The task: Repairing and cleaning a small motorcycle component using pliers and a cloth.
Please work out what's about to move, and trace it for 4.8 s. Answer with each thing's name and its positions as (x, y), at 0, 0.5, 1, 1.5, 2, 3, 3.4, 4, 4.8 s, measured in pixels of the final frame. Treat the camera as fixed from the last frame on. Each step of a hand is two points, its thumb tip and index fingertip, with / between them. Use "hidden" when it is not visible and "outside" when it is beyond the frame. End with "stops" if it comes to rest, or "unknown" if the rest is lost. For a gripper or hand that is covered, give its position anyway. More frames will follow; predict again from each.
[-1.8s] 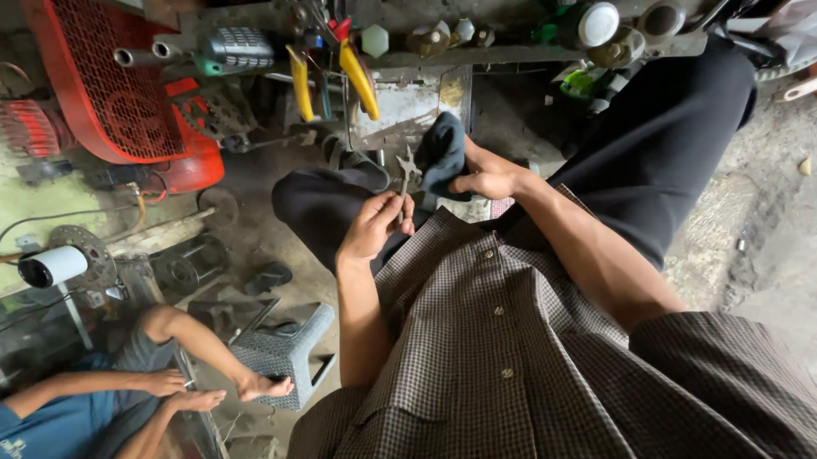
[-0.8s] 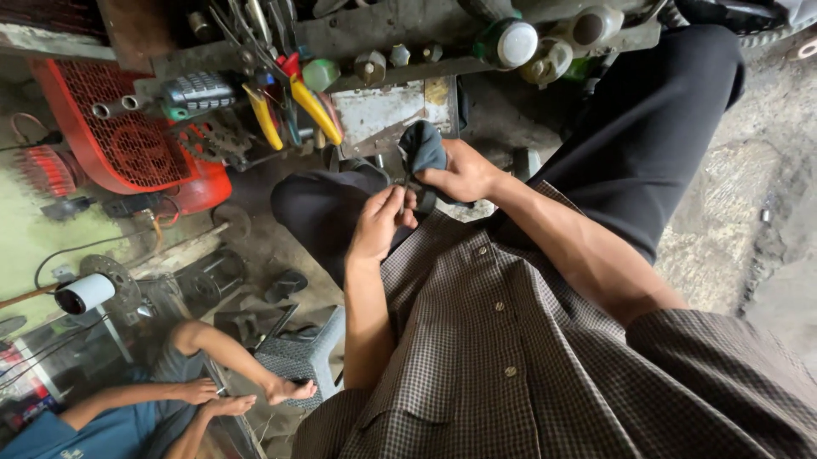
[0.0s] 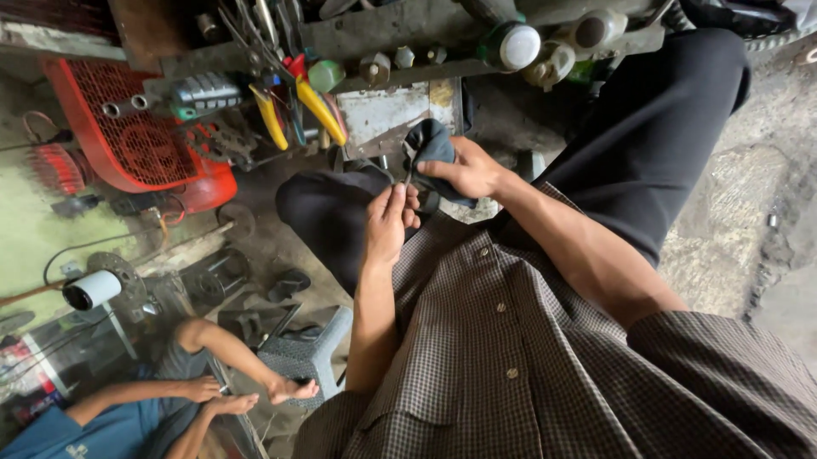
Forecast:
dark blue-grey cloth: (433, 154) (437, 175) (436, 184) (429, 164) (439, 153) (441, 145) (445, 150) (443, 139) (444, 160)
left hand: (400, 188)/(416, 197) (399, 207)/(410, 219) (390, 202)/(401, 220) (395, 207)/(401, 227) (391, 201)/(398, 220) (405, 182)/(401, 186) (414, 184)/(410, 186) (396, 186)/(407, 202) (409, 191)/(417, 208)
right hand: (423, 169)/(426, 175) (428, 187)/(437, 196) (425, 166)/(418, 182) (422, 185)/(425, 177) (437, 153)/(431, 157) (452, 126)/(431, 138) (428, 154)/(436, 163) (461, 124)/(438, 138) (436, 166)/(444, 186)

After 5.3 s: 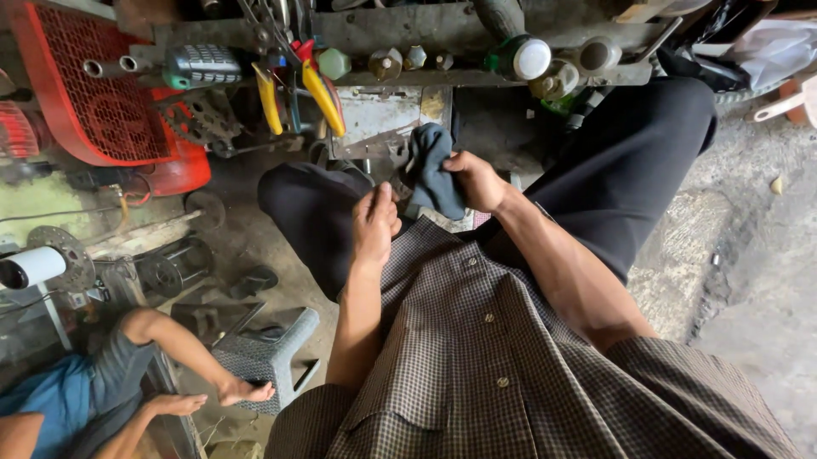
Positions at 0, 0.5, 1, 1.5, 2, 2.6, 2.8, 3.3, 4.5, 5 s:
small metal pliers: (400, 182) (407, 181) (389, 172) (371, 176) (357, 163) (319, 163) (349, 171) (393, 195) (395, 186) (406, 176)
dark blue-grey cloth: (433, 168) (433, 169) (416, 167) (417, 167) (422, 177) (430, 163) (447, 139) (419, 175) (418, 181) (438, 180)
left hand: (384, 184)/(393, 203) (397, 188)/(405, 203) (383, 185)/(389, 194) (365, 188)/(379, 197) (361, 176)/(355, 177) (330, 174)/(348, 180) (353, 190)/(369, 199) (386, 202)/(398, 219) (389, 192)/(399, 207) (397, 191)/(406, 206)
right hand: (442, 160)/(424, 166) (425, 172)/(419, 180) (413, 181)/(416, 179) (412, 184)/(414, 182) (415, 182)/(414, 188) (428, 182)/(429, 173) (450, 162)/(442, 158) (447, 175)/(416, 188) (419, 162)/(408, 157) (440, 142)/(422, 147)

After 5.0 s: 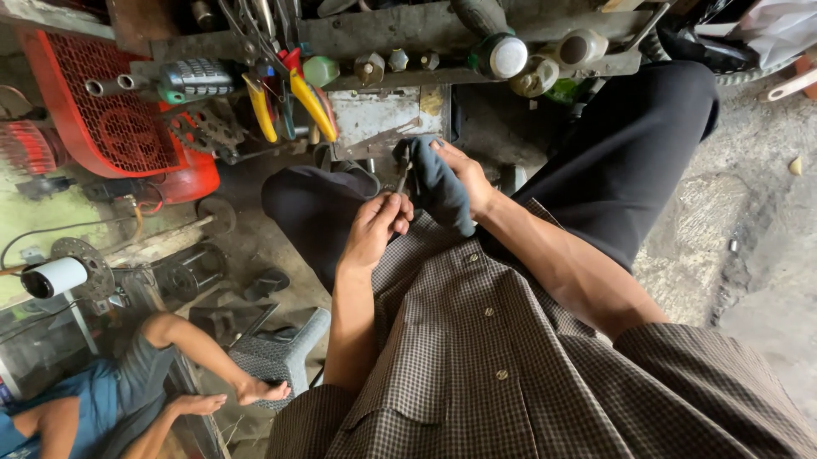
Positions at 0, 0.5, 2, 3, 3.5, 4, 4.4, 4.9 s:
small metal pliers: (403, 180) (394, 181) (401, 168) (382, 167) (382, 176) (360, 190) (391, 168) (429, 176)
dark blue-grey cloth: (437, 182) (431, 186) (426, 196) (436, 216) (417, 214) (456, 183) (462, 161) (448, 155)
left hand: (396, 196)/(405, 210) (389, 195)/(399, 209) (396, 177)/(401, 198) (376, 183)/(392, 195) (395, 183)/(408, 179) (353, 180)/(367, 183) (388, 185)/(398, 193) (421, 189)/(427, 203)
right hand: (436, 144)/(418, 151) (428, 151)/(410, 157) (420, 178)/(424, 190) (429, 180)/(426, 202) (407, 202)/(422, 206) (455, 166)/(459, 174) (487, 137)/(466, 112) (451, 155)/(462, 127)

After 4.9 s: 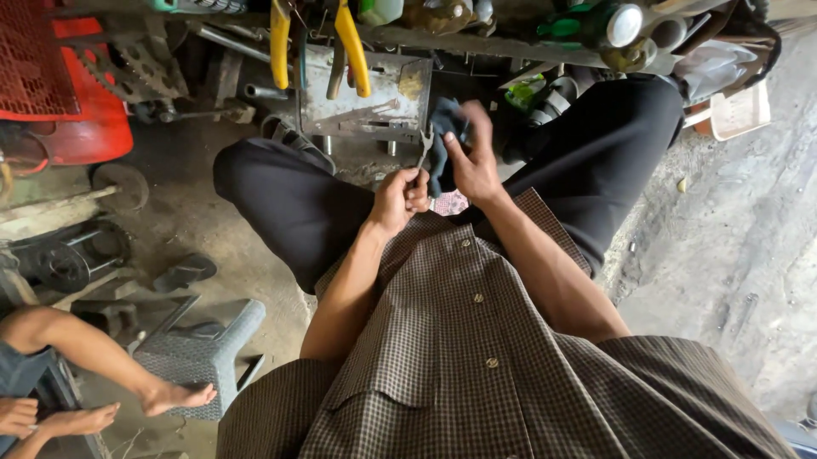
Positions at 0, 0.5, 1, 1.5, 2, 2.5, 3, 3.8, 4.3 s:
small metal pliers: (423, 157) (423, 153) (422, 156) (425, 148) (418, 147) (424, 145) (400, 154) (402, 139) (392, 155)
dark blue-grey cloth: (444, 138) (432, 181) (424, 160) (429, 161) (419, 170) (451, 182) (430, 179) (429, 185) (417, 175)
left hand: (412, 169)/(418, 185) (405, 174)/(404, 191) (405, 172)/(406, 193) (412, 170)/(421, 192) (406, 166)/(412, 196) (406, 162)/(420, 179) (393, 153)/(405, 165) (403, 151)/(396, 153) (390, 154)/(399, 151)
right hand: (447, 138)/(464, 110) (424, 175)/(424, 163) (421, 168)/(426, 142) (418, 167)/(433, 165) (407, 166)/(428, 164) (445, 147)/(434, 171) (422, 156)/(418, 168) (422, 179)/(427, 174) (413, 190)/(418, 160)

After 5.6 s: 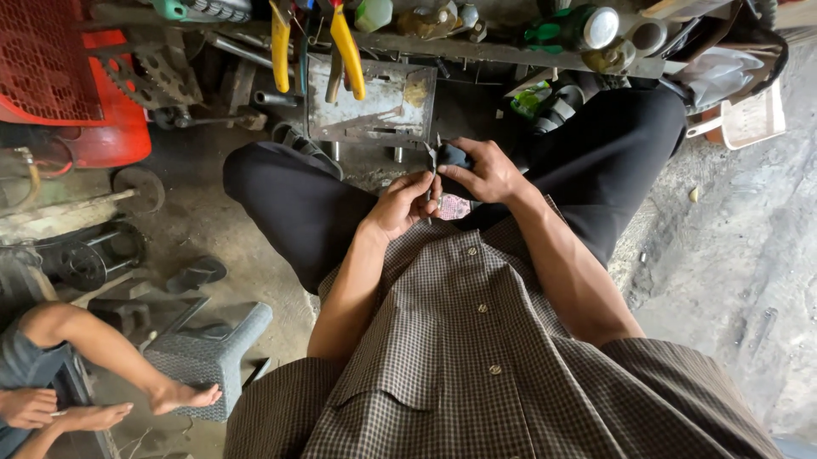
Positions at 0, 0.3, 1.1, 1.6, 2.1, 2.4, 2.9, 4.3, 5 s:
small metal pliers: (433, 170) (434, 173) (435, 152) (436, 160) (412, 148) (405, 141) (415, 145) (421, 151) (430, 158)
dark blue-grey cloth: (453, 159) (450, 160) (451, 164) (452, 197) (438, 187) (436, 195) (439, 183) (461, 136) (450, 133)
left hand: (428, 174)/(437, 188) (430, 173)/(437, 189) (423, 163)/(420, 168) (425, 168)/(425, 166) (403, 148)/(399, 162) (394, 145)/(391, 158) (408, 159)/(416, 167) (422, 169)/(433, 176) (418, 171)/(425, 176)
right hand: (443, 169)/(445, 154) (443, 171)/(446, 143) (440, 167)/(448, 163) (453, 165)/(434, 177) (430, 167)/(426, 180) (428, 177)/(424, 188) (429, 186)/(434, 180) (452, 115)/(461, 98) (442, 138)/(452, 103)

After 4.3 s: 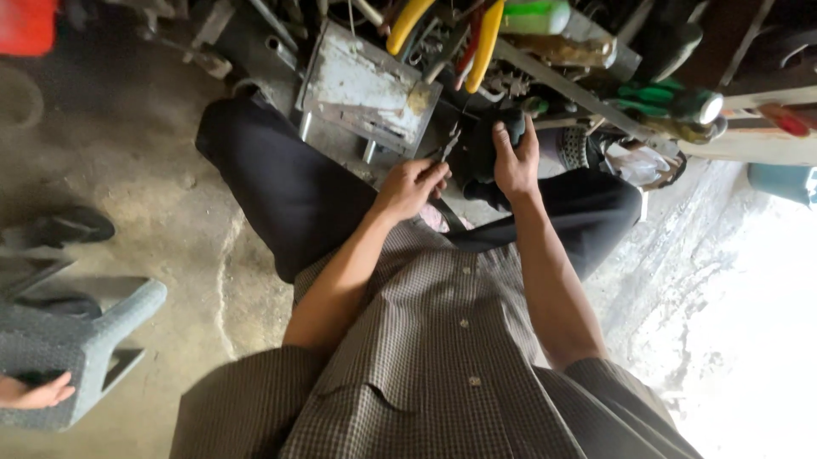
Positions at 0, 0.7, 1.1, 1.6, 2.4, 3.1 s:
small metal pliers: (446, 150) (454, 159) (454, 167) (446, 146) (448, 144) (456, 170)
dark blue-grey cloth: (492, 148) (491, 142) (487, 151) (508, 160) (501, 158) (483, 177)
right hand: (493, 126)/(502, 114) (484, 144)/(500, 115) (476, 156)/(487, 135) (533, 149)/(533, 141) (534, 139)/(528, 131) (495, 153)/(473, 157)

